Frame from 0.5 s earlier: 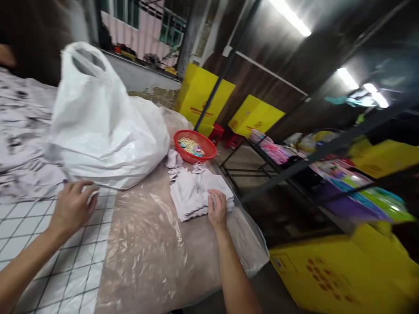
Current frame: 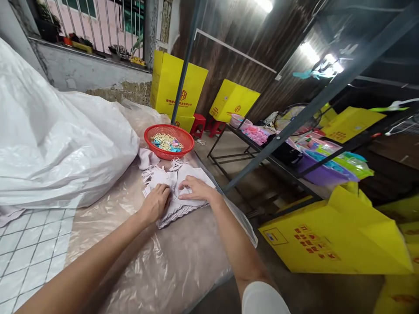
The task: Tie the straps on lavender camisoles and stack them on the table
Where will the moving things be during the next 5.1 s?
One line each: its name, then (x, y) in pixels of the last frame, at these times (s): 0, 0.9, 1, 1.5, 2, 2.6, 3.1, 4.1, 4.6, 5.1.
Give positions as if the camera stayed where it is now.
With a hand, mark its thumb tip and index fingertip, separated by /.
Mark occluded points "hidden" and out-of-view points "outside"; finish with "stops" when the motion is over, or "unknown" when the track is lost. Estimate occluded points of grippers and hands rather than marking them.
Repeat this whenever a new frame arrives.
left hand: (169, 196)/(173, 195) (171, 198)/(176, 196) (171, 198)/(176, 196) (172, 198)/(176, 196) (171, 199)/(175, 197) (171, 199)/(175, 196) (171, 199)/(175, 196) (171, 199)/(176, 196) (177, 208)/(179, 197) outside
right hand: (179, 199)/(179, 191) (194, 183)/(195, 185) (195, 180)/(195, 180) (208, 160)/(208, 162) (209, 191)/(209, 187) (209, 185)/(208, 177) (215, 186)/(215, 185) (201, 165)/(201, 165) (195, 178)/(193, 171) (159, 217)/(150, 208)

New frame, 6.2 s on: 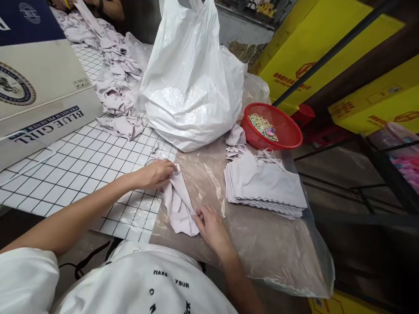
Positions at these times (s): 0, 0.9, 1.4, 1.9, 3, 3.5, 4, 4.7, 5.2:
lavender camisole: (179, 202) (196, 168) (186, 147) (177, 189) (179, 192) (216, 156) (201, 133) (166, 206) (163, 207)
left hand: (168, 179)/(170, 181) (164, 148)/(163, 141) (135, 104)/(137, 101) (128, 193)/(122, 195) (221, 198)/(204, 204) (222, 112)/(224, 125) (142, 103)/(138, 107) (128, 198)/(132, 188) (133, 184)/(132, 187)
right hand: (195, 214)/(196, 218) (243, 181)/(242, 177) (242, 161)/(238, 160) (224, 218)/(217, 214) (202, 209)/(202, 202) (211, 188)/(210, 185) (261, 164)/(252, 155) (208, 235)/(203, 226) (207, 210)/(205, 199)

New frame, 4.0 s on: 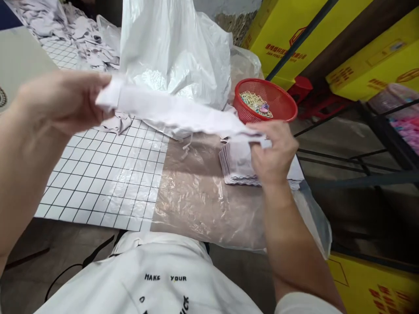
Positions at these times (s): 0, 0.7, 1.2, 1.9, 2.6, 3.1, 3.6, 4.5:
lavender camisole: (183, 113) (163, 195) (160, 195) (157, 192) (159, 192) (152, 192) (154, 189) (153, 188)
left hand: (116, 87)/(113, 93) (124, 191)/(127, 182) (128, 178)/(127, 180) (118, 205)/(121, 187) (119, 203)/(118, 182) (185, 186)/(192, 173) stops
right hand: (251, 138)/(241, 130) (207, 217)/(202, 209) (204, 193)/(202, 183) (199, 218)/(196, 203) (189, 210)/(189, 190) (191, 158)/(195, 160) (189, 171)/(185, 170) (191, 170)/(192, 173)

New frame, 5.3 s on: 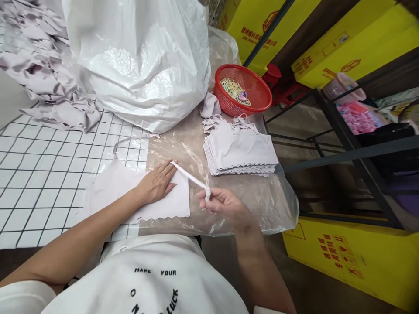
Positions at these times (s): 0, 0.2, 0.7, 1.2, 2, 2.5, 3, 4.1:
right hand: (203, 201)/(195, 197) (209, 167)/(203, 163) (178, 162)/(178, 160) (179, 162)/(180, 162) (176, 167)/(181, 167) (182, 166)/(183, 167) (204, 192)/(209, 202) (173, 114)/(179, 117)

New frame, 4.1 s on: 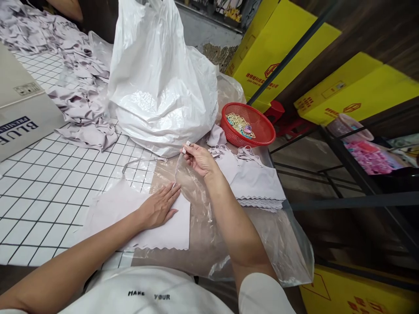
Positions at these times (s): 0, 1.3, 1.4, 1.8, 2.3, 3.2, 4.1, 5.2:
lavender camisole: (137, 215) (143, 218) (143, 220) (140, 224) stops
left hand: (176, 209)/(181, 191) (170, 190)/(169, 192) (164, 200)/(165, 197) (159, 206)/(160, 205) (161, 205)/(162, 206) stops
right hand: (181, 144)/(185, 147) (172, 184)/(176, 190) (170, 190)/(174, 196) (166, 198)/(171, 204) (166, 201)/(171, 207) (167, 202)/(173, 208) stops

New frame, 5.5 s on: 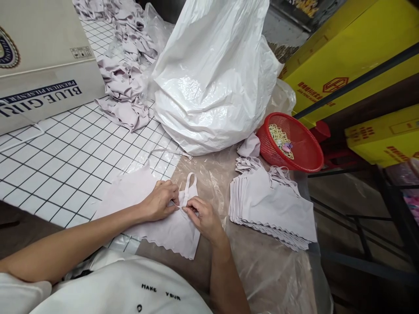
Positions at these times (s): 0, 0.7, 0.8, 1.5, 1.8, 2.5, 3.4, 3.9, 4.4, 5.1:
lavender camisole: (152, 219) (151, 220) (151, 220) (148, 211) (150, 210) (154, 211) (151, 212) (144, 209) (145, 210) (146, 206)
left hand: (175, 206)/(176, 206) (176, 206)/(175, 206) (176, 206)/(175, 206) (177, 214)/(182, 209) (175, 240)/(190, 224) (153, 238)/(172, 221) (151, 164)/(150, 166) (149, 164)/(148, 166) stops
right hand: (185, 206)/(185, 212) (183, 205)/(182, 211) (182, 206)/(180, 211) (185, 200)/(189, 191) (198, 184)/(204, 171) (189, 227)/(194, 206) (156, 156)/(152, 158) (148, 168)/(154, 159) (154, 183)/(163, 194) (143, 165)/(151, 170)

